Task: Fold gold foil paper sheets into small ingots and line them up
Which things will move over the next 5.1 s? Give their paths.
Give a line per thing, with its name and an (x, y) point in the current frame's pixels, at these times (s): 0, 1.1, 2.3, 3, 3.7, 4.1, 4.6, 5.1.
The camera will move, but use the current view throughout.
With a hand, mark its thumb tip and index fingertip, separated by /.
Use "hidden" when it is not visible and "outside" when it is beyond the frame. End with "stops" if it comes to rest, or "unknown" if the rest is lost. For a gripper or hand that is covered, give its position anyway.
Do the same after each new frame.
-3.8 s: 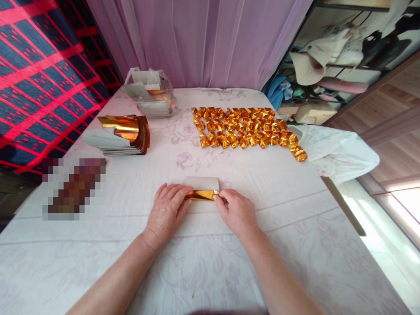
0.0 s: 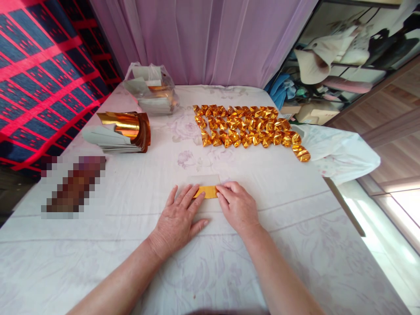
left hand: (207, 219)/(204, 194) (209, 221)/(208, 198) (208, 219)/(208, 197) (207, 219)/(207, 198) (202, 217)/(202, 198) (203, 217)/(203, 199) (202, 215)/(203, 199) (191, 209)/(196, 201)
right hand: (221, 193)/(215, 186) (218, 193)/(217, 187) (215, 194)/(207, 193) (213, 192)/(210, 194) (211, 195)/(209, 194) (217, 193)/(209, 193) stops

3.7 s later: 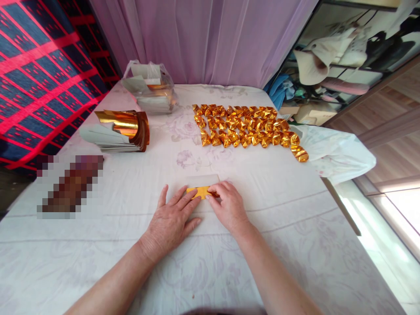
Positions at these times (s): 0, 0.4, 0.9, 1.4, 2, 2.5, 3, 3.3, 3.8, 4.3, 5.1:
left hand: (201, 217)/(201, 198) (202, 217)/(202, 199) (200, 215)/(202, 199) (190, 209)/(195, 201) (198, 215)/(200, 199) (191, 210)/(194, 202) (187, 208)/(191, 204) (188, 209)/(189, 204) (196, 214)/(198, 199) stops

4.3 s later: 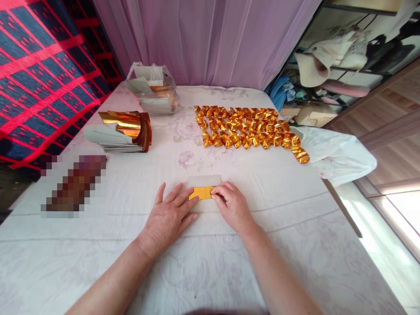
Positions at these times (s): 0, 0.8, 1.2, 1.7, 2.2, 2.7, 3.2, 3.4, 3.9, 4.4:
left hand: (197, 214)/(199, 199) (196, 212)/(198, 197) (196, 211)/(198, 195) (195, 209)/(200, 197) (207, 217)/(209, 202) (205, 203)/(204, 201) (205, 199)/(203, 200) (204, 201)/(203, 200) (202, 197)/(201, 199) (199, 197)/(200, 196)
right hand: (216, 193)/(212, 196) (211, 198)/(203, 195) (208, 205)/(202, 198) (222, 199)/(219, 190) (217, 206)/(211, 195) (221, 198)/(213, 191) (209, 202)/(208, 202) (209, 199)/(209, 201) (210, 197)/(210, 201) (211, 192)/(213, 198)

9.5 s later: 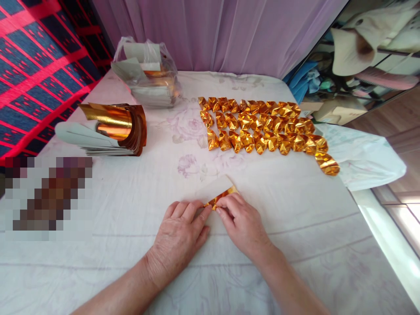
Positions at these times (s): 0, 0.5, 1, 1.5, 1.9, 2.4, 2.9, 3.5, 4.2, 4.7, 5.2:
left hand: (204, 224)/(211, 207) (204, 224)/(211, 207) (205, 224)/(212, 208) (204, 223)/(208, 209) (202, 222)/(208, 208) (202, 221)/(206, 208) (202, 217)/(207, 210) (206, 215)/(198, 212) (202, 215)/(205, 210) (199, 215)/(202, 209) (203, 218)/(208, 208)
right hand: (221, 207)/(218, 210) (222, 208)/(218, 212) (219, 207)/(219, 213) (219, 207)/(218, 212) (218, 207)/(219, 213) (218, 208)/(219, 212) (212, 204)/(219, 209) (213, 203)/(218, 208) (218, 206)/(219, 208) (223, 207)/(220, 209) (216, 204)/(217, 207)

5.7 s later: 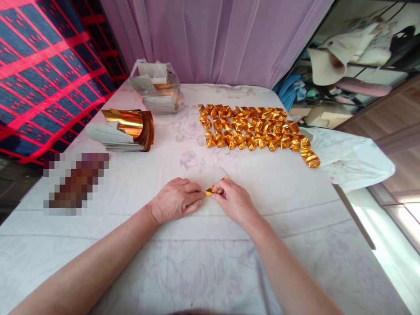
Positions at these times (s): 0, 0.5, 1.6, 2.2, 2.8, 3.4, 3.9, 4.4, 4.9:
gold foil paper sheet: (209, 183) (210, 185) (223, 181) (208, 190) (205, 193) stops
left hand: (201, 200)/(205, 197) (201, 200)/(205, 197) (220, 212)/(217, 193) (204, 209)/(203, 191) (202, 202)/(203, 195) (204, 202)/(203, 196) (205, 199)/(204, 195) (204, 212)/(207, 202) (206, 218)/(213, 209)
right hand: (214, 194)/(214, 194) (222, 196)/(214, 195) (238, 179)/(233, 177) (224, 195)/(219, 188) (221, 209)/(215, 200) (216, 202)/(212, 203) (217, 202)/(211, 200) (215, 204)/(214, 209) (217, 203)/(215, 206)

